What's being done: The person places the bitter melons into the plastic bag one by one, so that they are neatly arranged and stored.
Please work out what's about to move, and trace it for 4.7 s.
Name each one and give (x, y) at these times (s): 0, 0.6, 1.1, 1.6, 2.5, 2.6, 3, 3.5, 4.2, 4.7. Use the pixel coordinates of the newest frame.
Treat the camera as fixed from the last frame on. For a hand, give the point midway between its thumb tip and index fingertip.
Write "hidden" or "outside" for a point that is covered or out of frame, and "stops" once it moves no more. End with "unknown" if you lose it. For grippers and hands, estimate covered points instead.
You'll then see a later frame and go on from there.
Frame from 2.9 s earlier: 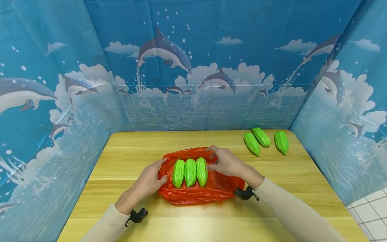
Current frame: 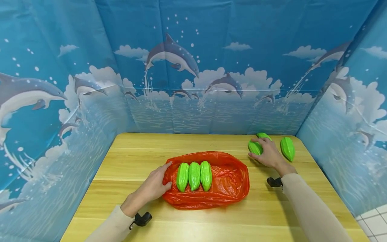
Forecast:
green bitter melon: (256, 149) (256, 149) (255, 149) (256, 147) (252, 147) (251, 147) (248, 149) (245, 150) (240, 153) (235, 158)
right hand: (256, 147) (257, 147) (258, 147) (258, 143) (253, 141) (252, 141) (249, 141) (245, 142) (240, 145) (236, 149)

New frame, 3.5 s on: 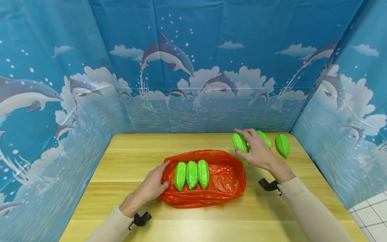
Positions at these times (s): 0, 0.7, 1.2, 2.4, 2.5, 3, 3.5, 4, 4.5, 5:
green bitter melon: (241, 147) (235, 151) (231, 156) (221, 166) (220, 166) (218, 169) (217, 170) (215, 174) (218, 176) (218, 176)
right hand: (240, 139) (236, 142) (232, 147) (221, 158) (220, 158) (218, 160) (218, 161) (218, 162) (218, 162) (220, 159)

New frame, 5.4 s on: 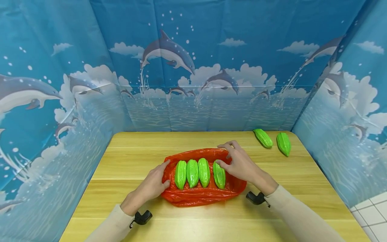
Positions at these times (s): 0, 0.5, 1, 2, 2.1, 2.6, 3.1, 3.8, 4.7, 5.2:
green bitter melon: (263, 138) (263, 138) (263, 138) (263, 138) (263, 138) (262, 138) (263, 139) (260, 141) (247, 138) (246, 136)
right hand: (223, 155) (228, 150) (237, 143) (259, 137) (261, 137) (267, 136) (268, 140) (268, 141) (258, 138) (258, 136)

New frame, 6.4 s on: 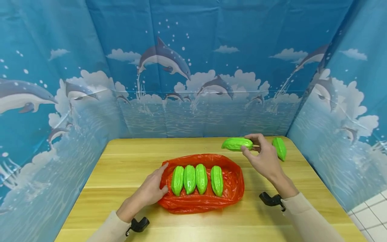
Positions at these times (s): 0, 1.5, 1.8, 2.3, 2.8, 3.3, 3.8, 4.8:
green bitter melon: (237, 144) (216, 155) (212, 158) (207, 162) (204, 167) (200, 170) (197, 173) (196, 174)
right hand: (250, 142) (225, 143) (220, 144) (213, 148) (207, 153) (203, 157) stops

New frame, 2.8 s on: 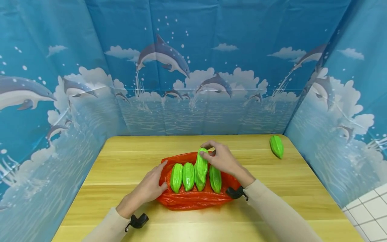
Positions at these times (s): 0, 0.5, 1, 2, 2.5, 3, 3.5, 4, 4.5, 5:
green bitter melon: (202, 165) (198, 168) (196, 170) stops
right hand: (206, 150) (202, 154) (199, 156) (201, 157) (203, 155) (209, 153) (220, 148) (234, 143) (252, 138) (265, 135)

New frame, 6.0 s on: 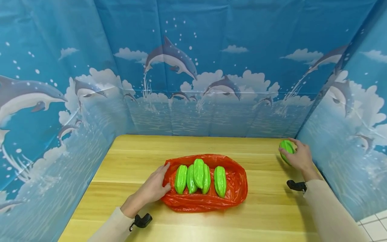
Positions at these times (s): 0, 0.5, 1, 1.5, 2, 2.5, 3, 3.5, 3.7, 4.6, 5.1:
green bitter melon: (287, 149) (287, 149) (286, 150) (285, 151) (282, 151) (279, 150) (277, 151) (276, 150) (275, 149) (271, 146) (269, 147)
right hand: (291, 143) (291, 144) (291, 147) (290, 148) (288, 148) (286, 148) (284, 148) (282, 147) (281, 147) (277, 143) (274, 143)

